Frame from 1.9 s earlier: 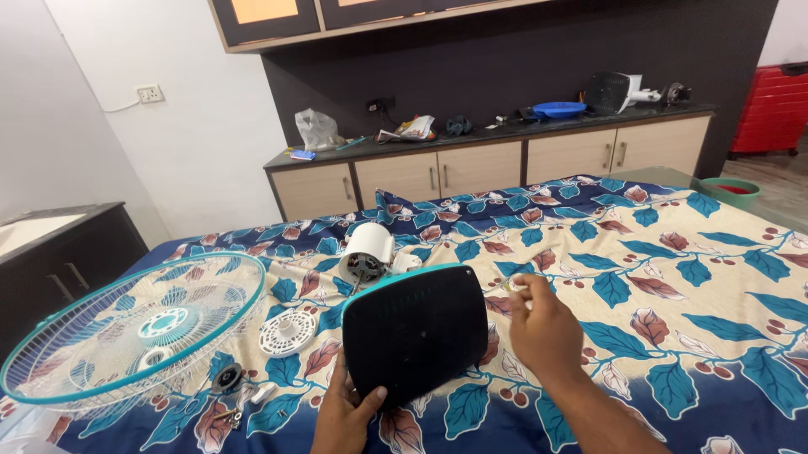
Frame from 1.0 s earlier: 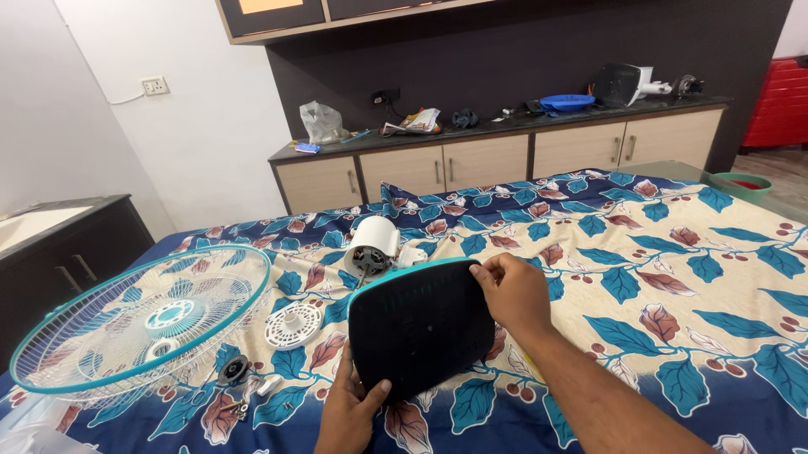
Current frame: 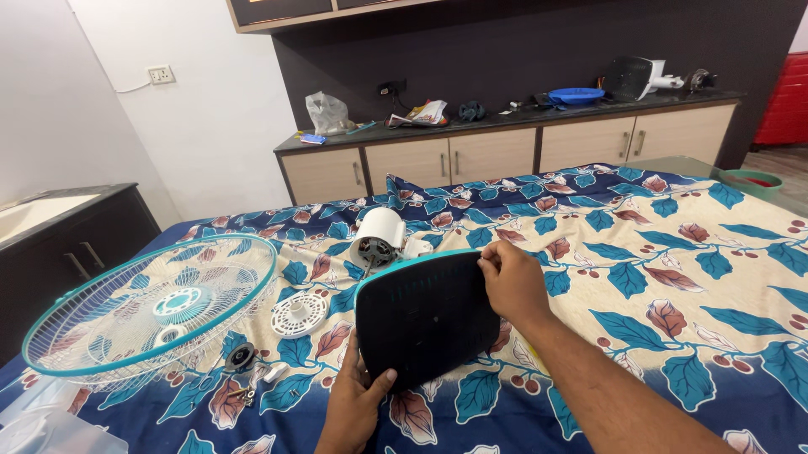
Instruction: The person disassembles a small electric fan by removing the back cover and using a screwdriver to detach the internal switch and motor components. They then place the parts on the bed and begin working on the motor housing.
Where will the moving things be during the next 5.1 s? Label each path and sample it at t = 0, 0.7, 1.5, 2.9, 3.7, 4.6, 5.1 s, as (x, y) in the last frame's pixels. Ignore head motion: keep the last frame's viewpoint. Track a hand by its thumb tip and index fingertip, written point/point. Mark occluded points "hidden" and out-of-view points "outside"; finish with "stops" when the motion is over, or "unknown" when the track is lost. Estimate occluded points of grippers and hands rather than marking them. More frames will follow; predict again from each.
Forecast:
black plastic base cover: (427, 320) (427, 322) (427, 321) (426, 320) (424, 322) (423, 327) (434, 340)
teal fan base with white motor: (417, 261) (417, 263) (418, 262) (410, 263) (415, 265) (415, 270) (421, 306)
left hand: (393, 373)/(359, 329) (393, 373)/(359, 328) (380, 362)/(352, 331) (286, 395)/(280, 397) (384, 368)/(354, 365) (391, 374)/(360, 379) (381, 366)/(355, 358)
right hand: (479, 260)/(484, 258) (483, 263)/(483, 257) (429, 384)/(427, 380) (409, 412)/(419, 410) (481, 339)/(498, 325) (455, 361)/(502, 335) (465, 356)/(484, 330)

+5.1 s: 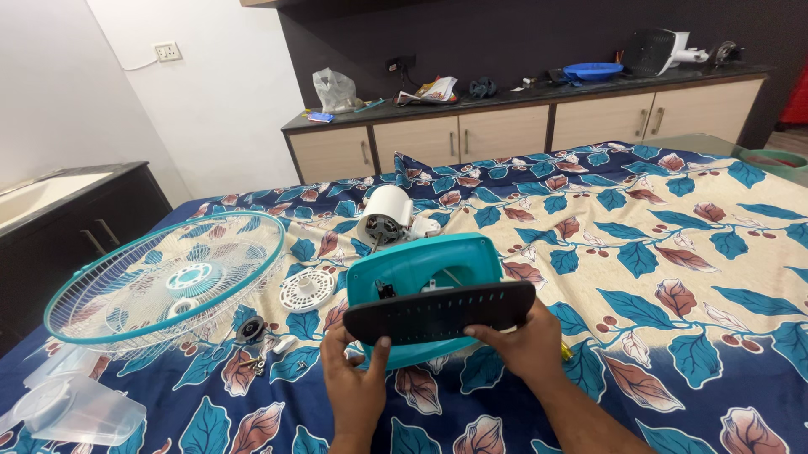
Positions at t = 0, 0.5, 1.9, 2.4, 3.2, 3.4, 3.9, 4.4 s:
black plastic base cover: (438, 313) (540, 221) (639, 289) stops
teal fan base with white motor: (425, 280) (424, 301) (427, 297) stops
yellow-handled screwdriver: (564, 352) hidden (538, 312) (531, 281) (450, 327) (455, 345) (419, 373) (413, 368)
left hand: (386, 337)/(361, 330) (381, 348)/(349, 314) (381, 347)/(360, 319) (379, 338)/(380, 330) (405, 352)/(394, 333) (404, 355)/(393, 334) (398, 353)/(397, 332) (396, 352)/(400, 334)
right hand: (468, 329)/(488, 304) (570, 273)/(542, 276) (542, 327)/(539, 313) (536, 287)/(537, 280) (461, 340)/(457, 329) (454, 360)/(451, 350) (416, 366)/(410, 351) (417, 363)/(410, 357)

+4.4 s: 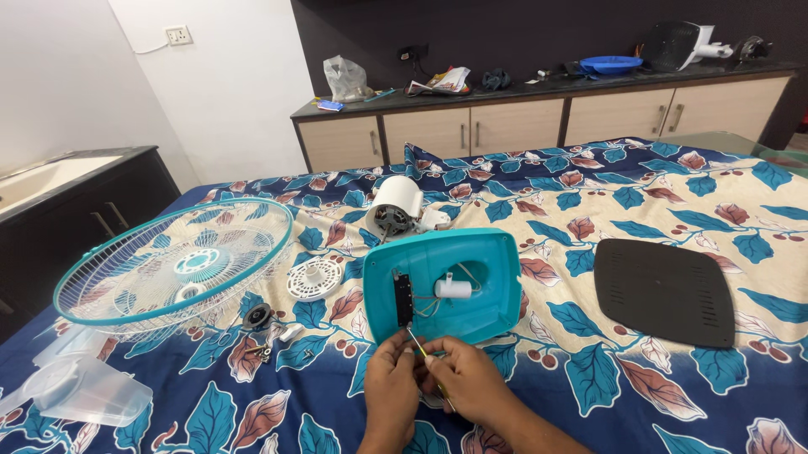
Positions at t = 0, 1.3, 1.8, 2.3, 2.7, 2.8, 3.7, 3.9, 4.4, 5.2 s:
yellow-handled screwdriver: (432, 368) (416, 380) (418, 374) (421, 367) (415, 370) (418, 368) (424, 357) stops
right hand: (429, 361)/(422, 354) (424, 359)/(428, 369) (427, 376)/(416, 371) (422, 364)/(421, 362) (431, 365)/(412, 367) (430, 366)/(418, 361) (437, 350)/(427, 353) (432, 354)/(425, 355) (438, 347)/(420, 353) (426, 354)/(430, 357)

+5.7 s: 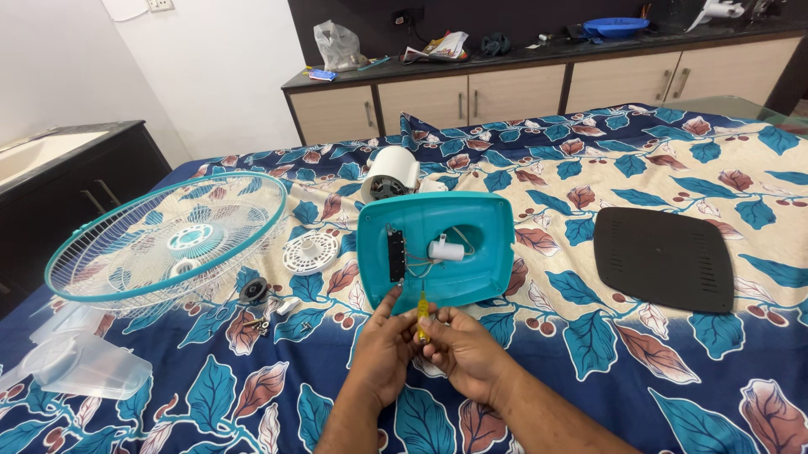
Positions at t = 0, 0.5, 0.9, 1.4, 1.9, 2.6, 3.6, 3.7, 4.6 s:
yellow-handled screwdriver: (423, 314) (433, 332) (438, 326) (435, 331) (437, 331) (428, 324) (416, 334) (415, 335) (407, 338)
left hand: (408, 311)/(397, 290) (407, 310)/(410, 292) (410, 311)/(409, 292) (412, 311)/(411, 292) (409, 313)/(410, 293) (415, 311)/(415, 292) (405, 308)/(400, 297) stops
right hand: (427, 315)/(428, 316) (439, 323)/(416, 310) (444, 319)/(428, 309) (442, 323)/(426, 312) (443, 325)/(427, 315) (431, 323)/(426, 316) (430, 338)/(405, 352) (432, 340)/(405, 350) (414, 353)/(412, 361)

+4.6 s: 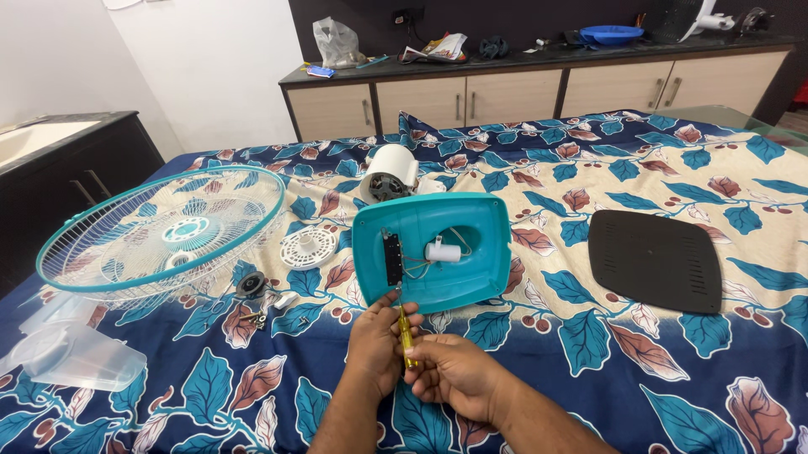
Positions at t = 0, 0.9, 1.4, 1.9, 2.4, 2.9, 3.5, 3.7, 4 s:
yellow-handled screwdriver: (405, 334) (401, 332) (398, 332) (402, 323) (397, 330) (399, 323) (405, 324) (413, 323) (435, 317)
left hand: (397, 311)/(397, 292) (396, 298)/(399, 289) (395, 299)/(397, 288) (397, 298)/(397, 286) (392, 299)/(394, 286) (390, 300)/(394, 285) (390, 300)/(389, 294) (371, 298)/(337, 285) (398, 296)/(372, 276)
right hand: (412, 349)/(410, 357) (407, 348)/(404, 360) (411, 343)/(399, 355) (407, 338)/(407, 350) (409, 347)/(400, 348) (403, 341)/(406, 351) (416, 329)/(404, 337) (423, 328)/(412, 339) (444, 318)/(441, 326)

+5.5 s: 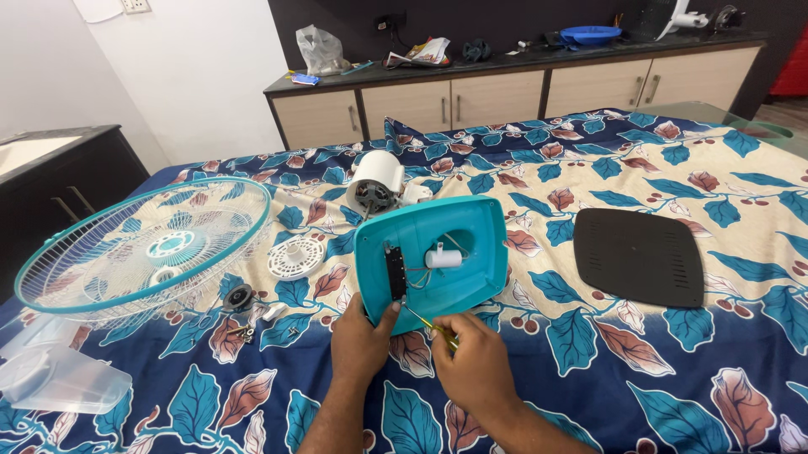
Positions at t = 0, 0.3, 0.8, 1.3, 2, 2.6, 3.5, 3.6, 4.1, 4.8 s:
yellow-handled screwdriver: (437, 330) (436, 329) (429, 320) (435, 323) (526, 266) (504, 275) stops
left hand: (398, 302)/(379, 303) (397, 302)/(379, 302) (399, 302)/(379, 303) (399, 301)/(380, 301) (386, 309)/(349, 282) (394, 305)/(390, 295) (391, 301)/(388, 297) (391, 300)/(387, 297) (393, 298)/(381, 301) (393, 299)/(380, 303)
right hand: (434, 332)/(437, 322) (433, 329)/(436, 322) (433, 327)/(430, 324) (430, 330)/(438, 322) (508, 247)/(504, 261) (491, 284)/(504, 282) (489, 288)/(502, 287) stops

